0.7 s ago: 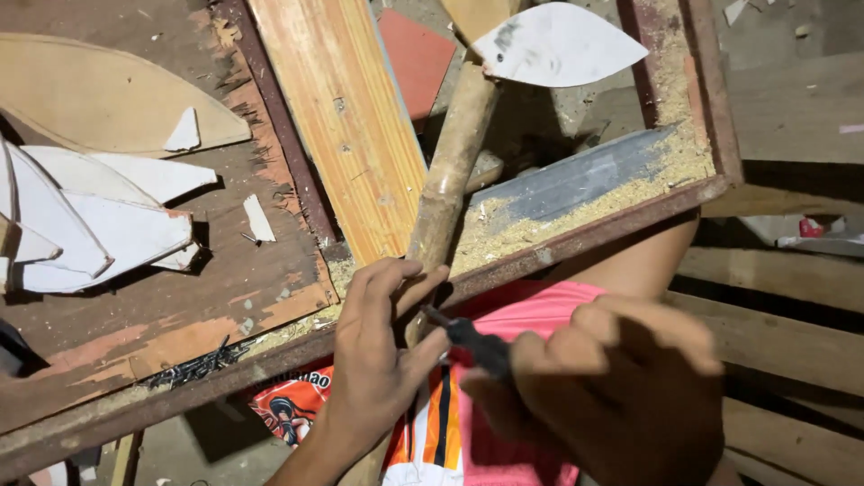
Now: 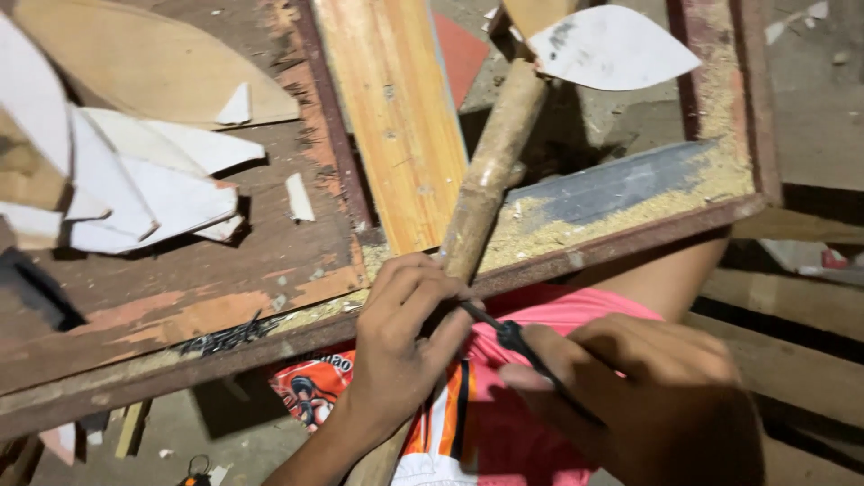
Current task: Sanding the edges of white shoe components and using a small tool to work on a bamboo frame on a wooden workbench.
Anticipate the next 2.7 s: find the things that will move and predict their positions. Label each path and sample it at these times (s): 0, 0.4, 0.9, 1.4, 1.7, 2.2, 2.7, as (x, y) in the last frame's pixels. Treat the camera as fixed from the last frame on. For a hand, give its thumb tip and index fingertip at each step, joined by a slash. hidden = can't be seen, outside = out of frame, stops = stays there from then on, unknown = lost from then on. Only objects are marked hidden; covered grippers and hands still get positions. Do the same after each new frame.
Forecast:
black-handled screwdriver: (521, 346) (529, 343) (537, 345) (462, 353) (476, 354) (479, 361) (494, 400)
small metal screw: hidden hidden (255, 297) (376, 298) (381, 297) (385, 303) (404, 344)
left hand: (470, 295)/(466, 297) (251, 307)/(234, 304) (255, 309)/(249, 285) (362, 298)/(360, 287) (375, 305)/(381, 288) (383, 303)/(378, 292) (410, 352)/(406, 338)
right hand: (503, 371)/(524, 329) (530, 375)/(551, 334) (555, 363)/(552, 330) (485, 382)/(466, 339) (500, 375)/(475, 335) (493, 380)/(479, 353) (505, 409)/(489, 383)

